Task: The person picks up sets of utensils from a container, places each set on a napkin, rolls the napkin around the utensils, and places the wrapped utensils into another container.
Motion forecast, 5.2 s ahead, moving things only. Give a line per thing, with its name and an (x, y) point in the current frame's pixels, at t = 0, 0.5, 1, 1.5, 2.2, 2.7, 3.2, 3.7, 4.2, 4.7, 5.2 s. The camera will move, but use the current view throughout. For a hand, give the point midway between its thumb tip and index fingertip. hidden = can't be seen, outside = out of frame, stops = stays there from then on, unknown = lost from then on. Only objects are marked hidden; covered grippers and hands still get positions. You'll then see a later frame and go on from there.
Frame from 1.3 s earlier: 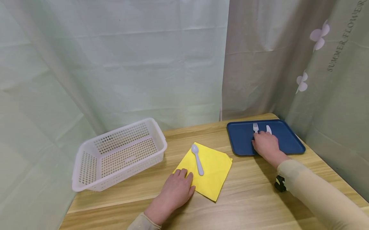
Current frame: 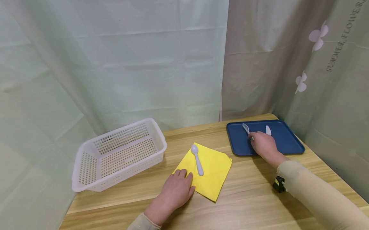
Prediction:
white plastic fork: (248, 132) (246, 131) (245, 132) (243, 132) (240, 134) (236, 135) (233, 136) (229, 137) (226, 138) (221, 140) (215, 145)
right hand: (245, 139) (243, 139) (241, 139) (239, 140) (235, 140) (231, 141) (228, 142) (225, 143) (221, 144) (215, 147) (209, 152)

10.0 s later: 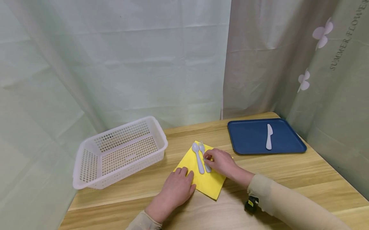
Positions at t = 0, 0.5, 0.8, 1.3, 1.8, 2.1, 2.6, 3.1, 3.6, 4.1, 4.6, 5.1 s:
right hand: (198, 161) (200, 160) (201, 160) (202, 158) (204, 156) (204, 154) (206, 152) (208, 150) (209, 148) (213, 146) (218, 144) unknown

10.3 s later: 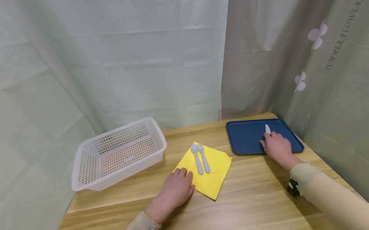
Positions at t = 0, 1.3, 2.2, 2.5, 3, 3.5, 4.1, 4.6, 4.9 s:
white plastic knife: (268, 132) (261, 135) (260, 135) (260, 135) (260, 135) (255, 135) (252, 134) (249, 134) (246, 134)
right hand: (258, 139) (261, 138) (262, 141) (262, 141) (262, 141) (257, 140) (252, 140) (248, 140) (246, 140)

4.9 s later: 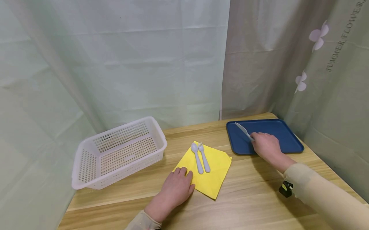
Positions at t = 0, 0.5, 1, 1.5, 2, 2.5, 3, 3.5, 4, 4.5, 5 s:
white plastic knife: (247, 134) (243, 134) (239, 135) (236, 136) (232, 136) (227, 138) (222, 140) (217, 142) (215, 146) (213, 149) (211, 151)
right hand: (246, 140) (242, 140) (238, 141) (234, 142) (229, 143) (224, 144) (218, 147) (214, 148) (211, 150) (209, 152) (208, 157)

